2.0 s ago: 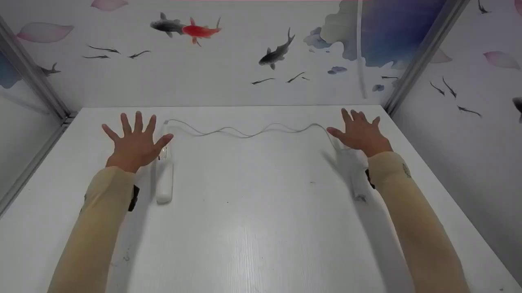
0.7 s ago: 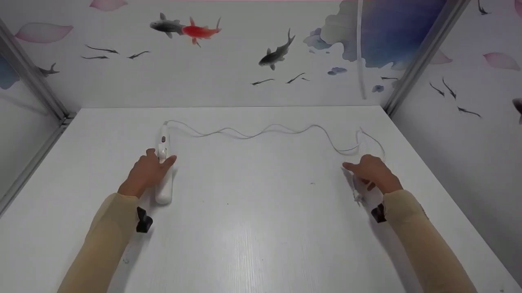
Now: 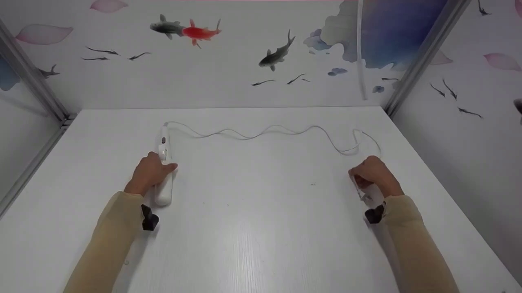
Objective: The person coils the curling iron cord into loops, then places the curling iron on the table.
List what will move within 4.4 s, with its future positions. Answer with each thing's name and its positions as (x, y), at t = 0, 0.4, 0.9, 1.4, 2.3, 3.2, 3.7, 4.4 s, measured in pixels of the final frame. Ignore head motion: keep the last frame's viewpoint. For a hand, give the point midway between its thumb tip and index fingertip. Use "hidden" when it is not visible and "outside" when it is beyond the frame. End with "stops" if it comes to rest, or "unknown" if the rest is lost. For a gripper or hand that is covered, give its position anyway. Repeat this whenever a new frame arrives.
white curling iron with cord: (164, 165) (164, 166) (172, 153) (184, 145) (215, 139) (219, 136) (224, 140) (224, 141)
left hand: (173, 164) (170, 162) (180, 155) (190, 148) (221, 140) (226, 140) (230, 146) (227, 147)
right hand: (355, 177) (355, 173) (357, 170) (356, 168) (350, 169) (349, 168) (349, 168) (314, 156)

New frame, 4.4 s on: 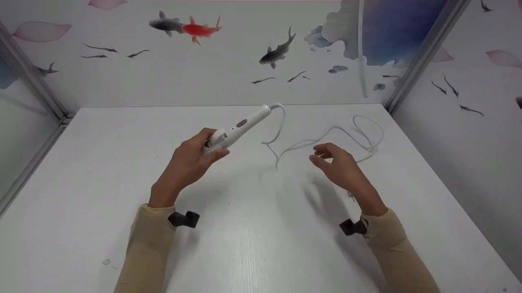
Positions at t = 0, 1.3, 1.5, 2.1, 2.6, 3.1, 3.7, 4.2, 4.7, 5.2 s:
white curling iron with cord: (225, 139) (229, 142) (236, 149) (246, 161) (239, 151) (232, 145) (238, 152) (245, 162) (238, 150) (236, 147)
left hand: (228, 145) (233, 148) (239, 155) (247, 169) (238, 159) (232, 151) (237, 160) (242, 170) (236, 159) (232, 155)
right hand: (316, 154) (280, 161) (277, 156) (278, 137) (274, 139) (273, 157) (280, 160) (279, 145) (269, 146) (268, 164)

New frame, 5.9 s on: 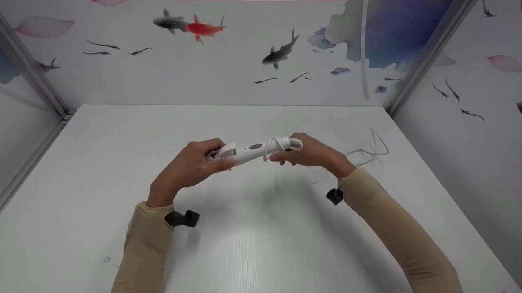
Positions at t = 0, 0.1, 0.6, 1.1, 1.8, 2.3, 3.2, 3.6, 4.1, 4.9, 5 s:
white curling iron with cord: (241, 155) (242, 156) (246, 163) (239, 148) (232, 141) (235, 145) (248, 162) (244, 155) (235, 141) stops
left hand: (238, 161) (238, 164) (243, 169) (234, 157) (229, 149) (231, 153) (245, 167) (241, 160) (232, 148) stops
right hand: (280, 163) (282, 157) (274, 140) (262, 138) (269, 147) (271, 161) (274, 142) (265, 138) (263, 135) (271, 158) (272, 158)

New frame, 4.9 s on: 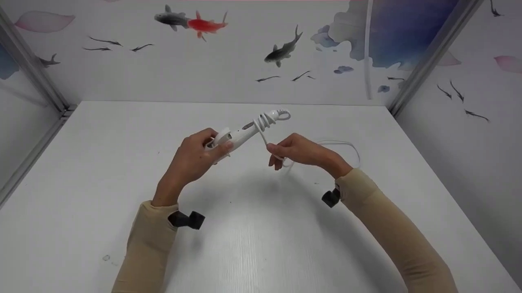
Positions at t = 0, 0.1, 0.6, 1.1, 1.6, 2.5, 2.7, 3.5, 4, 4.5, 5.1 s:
white curling iron with cord: (236, 138) (237, 139) (246, 151) (253, 161) (243, 149) (229, 135) (230, 135) (249, 159) (252, 162) (246, 153) (240, 140)
left hand: (232, 144) (233, 147) (241, 158) (250, 166) (237, 155) (225, 142) (228, 141) (246, 165) (249, 168) (242, 160) (238, 146)
right hand: (273, 158) (273, 157) (278, 150) (275, 144) (260, 136) (263, 150) (265, 156) (278, 153) (269, 145) (264, 140) (259, 141)

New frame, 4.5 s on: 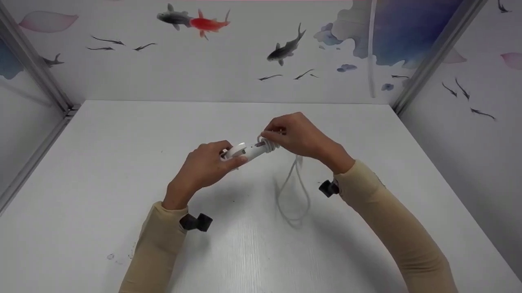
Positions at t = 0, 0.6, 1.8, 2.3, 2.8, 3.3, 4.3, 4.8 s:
white curling iron with cord: (249, 152) (243, 139) (249, 139) (251, 141) (256, 153) (259, 166) (246, 145) (242, 137)
left hand: (245, 159) (241, 145) (245, 146) (246, 150) (251, 161) (253, 171) (240, 152) (237, 144)
right hand: (267, 139) (262, 140) (266, 144) (278, 134) (279, 141) (279, 150) (265, 139) (263, 137)

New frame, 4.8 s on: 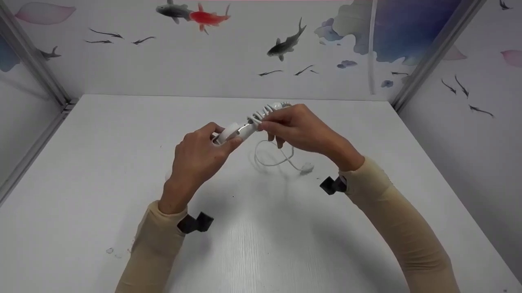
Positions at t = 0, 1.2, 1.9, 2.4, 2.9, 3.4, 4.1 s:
white curling iron with cord: (242, 132) (244, 130) (256, 166) (255, 163) (244, 141) (240, 130) (252, 144)
left hand: (238, 139) (240, 140) (253, 172) (251, 171) (238, 147) (237, 135) (248, 146)
right hand: (263, 132) (263, 149) (276, 146) (271, 145) (267, 139) (265, 148) (269, 147)

